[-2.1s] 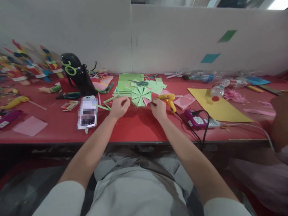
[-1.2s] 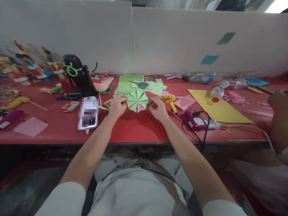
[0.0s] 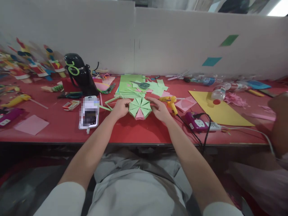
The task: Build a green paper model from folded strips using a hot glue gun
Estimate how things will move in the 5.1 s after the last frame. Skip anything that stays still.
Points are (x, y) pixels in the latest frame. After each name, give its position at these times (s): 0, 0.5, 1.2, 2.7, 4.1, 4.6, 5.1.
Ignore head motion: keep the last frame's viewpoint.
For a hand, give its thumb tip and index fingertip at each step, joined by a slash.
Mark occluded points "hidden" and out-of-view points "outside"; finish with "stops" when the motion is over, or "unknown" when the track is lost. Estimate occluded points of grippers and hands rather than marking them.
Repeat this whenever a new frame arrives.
green and pink folded paper wheel: (140, 107) (140, 109) (138, 109) (141, 117) (144, 98) stops
long bent green paper strip: (105, 109) (105, 109) (105, 109) (105, 109) (124, 103) (123, 107) (121, 107)
left hand: (130, 107)/(133, 108) (129, 110)/(136, 106) (132, 109)/(135, 106) (135, 113)/(140, 113) (127, 101)/(128, 99) (124, 127)/(130, 124) (130, 118)/(133, 99)
right hand: (152, 109)/(146, 100) (149, 110)/(145, 106) (144, 108)/(146, 110) (147, 111)/(142, 109) (153, 105)/(154, 104) (155, 106)/(155, 103) (136, 93)/(138, 90)

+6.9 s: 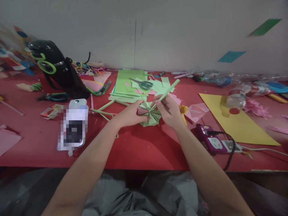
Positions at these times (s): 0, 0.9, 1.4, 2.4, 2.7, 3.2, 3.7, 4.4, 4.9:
green and pink folded paper wheel: (150, 113) (151, 114) (151, 113) (148, 111) (146, 104) (146, 104) (145, 103) (144, 103) (142, 101)
rolled green paper stick: (165, 95) (164, 95) (164, 96) (159, 103) (159, 107) (156, 108) (155, 107) (152, 106) (142, 101)
left hand: (150, 118)/(146, 102) (151, 119)/(148, 101) (150, 118)/(147, 101) (150, 110)/(143, 99) (146, 107)/(137, 93) (146, 107)/(137, 92) (144, 106)/(137, 92) (143, 107)/(136, 93) (141, 103)/(134, 90)
right hand: (157, 102)/(155, 101) (156, 99)/(159, 103) (153, 104)/(155, 104) (151, 106)/(150, 107) (152, 107)/(149, 106) (151, 108)/(148, 108) (151, 107)/(149, 106) (148, 107)/(147, 106) (148, 106)/(153, 91)

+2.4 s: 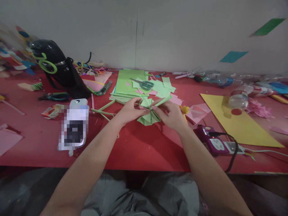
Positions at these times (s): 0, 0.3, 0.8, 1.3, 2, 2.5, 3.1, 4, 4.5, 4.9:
green and pink folded paper wheel: (149, 112) (147, 105) (147, 104) (146, 103) (145, 103) (143, 101) (144, 101) (149, 98) (151, 97) (150, 94)
rolled green paper stick: (160, 103) (160, 107) (157, 108) (157, 107) (153, 106) (144, 101) (145, 102) (147, 100) (149, 99) (137, 97)
left hand: (151, 111)/(144, 99) (146, 108)/(138, 93) (147, 107)/(137, 92) (145, 106)/(138, 92) (144, 107)/(137, 93) (142, 104)/(135, 90) (143, 101)/(136, 82) (145, 102)/(147, 103) (145, 105)/(150, 104) (136, 99)/(136, 95)
right hand: (153, 107)/(151, 107) (153, 107)/(150, 106) (153, 109)/(149, 108) (152, 107)/(151, 106) (150, 107)/(148, 106) (149, 106)/(154, 91) (150, 104)/(155, 92) (151, 104)/(161, 91) (152, 104)/(162, 90) (151, 107)/(163, 87)

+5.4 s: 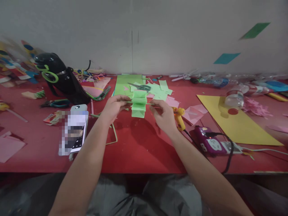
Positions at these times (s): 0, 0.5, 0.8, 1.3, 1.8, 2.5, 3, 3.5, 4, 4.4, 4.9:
green and pink folded paper wheel: (139, 104) (136, 111) (136, 108) (137, 105) (128, 99) (133, 100) (142, 109) (142, 109) (137, 108) (135, 106) (135, 105)
rolled green paper stick: (140, 103) (137, 109) (143, 112) (142, 111) (145, 111) (141, 128) stops
left hand: (129, 103)/(129, 100) (128, 101)/(129, 103) (142, 118)/(136, 97) (138, 113)/(133, 97) (128, 101)/(120, 93) (133, 102)/(129, 95) (142, 109)/(136, 98) (141, 107)/(135, 97) (139, 109)/(132, 95) (135, 108)/(128, 93) (135, 105)/(128, 93)
right hand: (151, 107)/(149, 103) (147, 111)/(146, 111) (146, 112)/(145, 112) (145, 113)/(142, 112) (149, 114)/(144, 111) (143, 112)/(146, 107) (145, 105)/(146, 99) (147, 106)/(147, 99) (143, 108)/(148, 100) (173, 130)/(178, 132) (170, 121)/(176, 123)

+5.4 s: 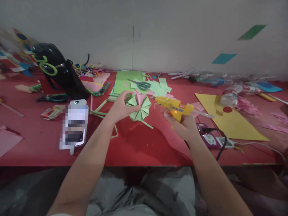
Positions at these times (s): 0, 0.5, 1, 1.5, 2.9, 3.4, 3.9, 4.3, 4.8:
green and pink folded paper wheel: (139, 107) (141, 107) (139, 106) (139, 106) (139, 105) (138, 105) (135, 103) stops
yellow hot glue gun: (176, 107) (166, 112) (161, 109) (159, 107) (157, 109) (157, 109) (169, 109) (170, 111) (180, 109)
left hand: (140, 107)/(134, 94) (142, 108)/(138, 94) (141, 106)/(136, 93) (142, 105)/(135, 94) (141, 104)/(133, 94) (140, 104)/(132, 94) (136, 101)/(128, 91) (134, 100)/(127, 90) (132, 99)/(126, 89)
right hand: (165, 114)/(165, 114) (160, 118)/(163, 121) (155, 116)/(165, 122) (152, 114)/(162, 121) (152, 116)/(162, 123) (153, 116)/(163, 123) (160, 115)/(167, 122) (164, 115)/(170, 115) (172, 126)/(174, 125)

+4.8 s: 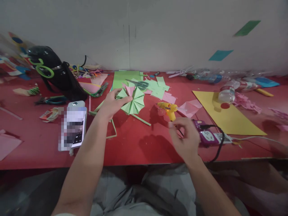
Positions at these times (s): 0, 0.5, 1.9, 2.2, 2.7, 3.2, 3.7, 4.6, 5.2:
green and pink folded paper wheel: (131, 100) (128, 99) (130, 101) (130, 101) (130, 101) (130, 101) (129, 100) (129, 100) (138, 100)
rolled green paper stick: (141, 119) (146, 119) (148, 99) (148, 100) (145, 101) (144, 104) (144, 106) (140, 110) (144, 105)
left hand: (129, 99)/(123, 89) (127, 98)/(122, 88) (130, 99)/(124, 89) (130, 99)/(124, 89) (130, 99)/(125, 89) (130, 99)/(124, 89) (131, 100)/(124, 87) (134, 103)/(129, 87) (118, 92)/(119, 93)
right hand: (169, 123)/(171, 123) (156, 124)/(156, 127) (152, 100)/(148, 103) (152, 100)/(148, 105) (147, 103)/(144, 108) (148, 107)/(140, 108) (146, 109)/(140, 110) (139, 111)/(134, 110) (145, 105)/(146, 106)

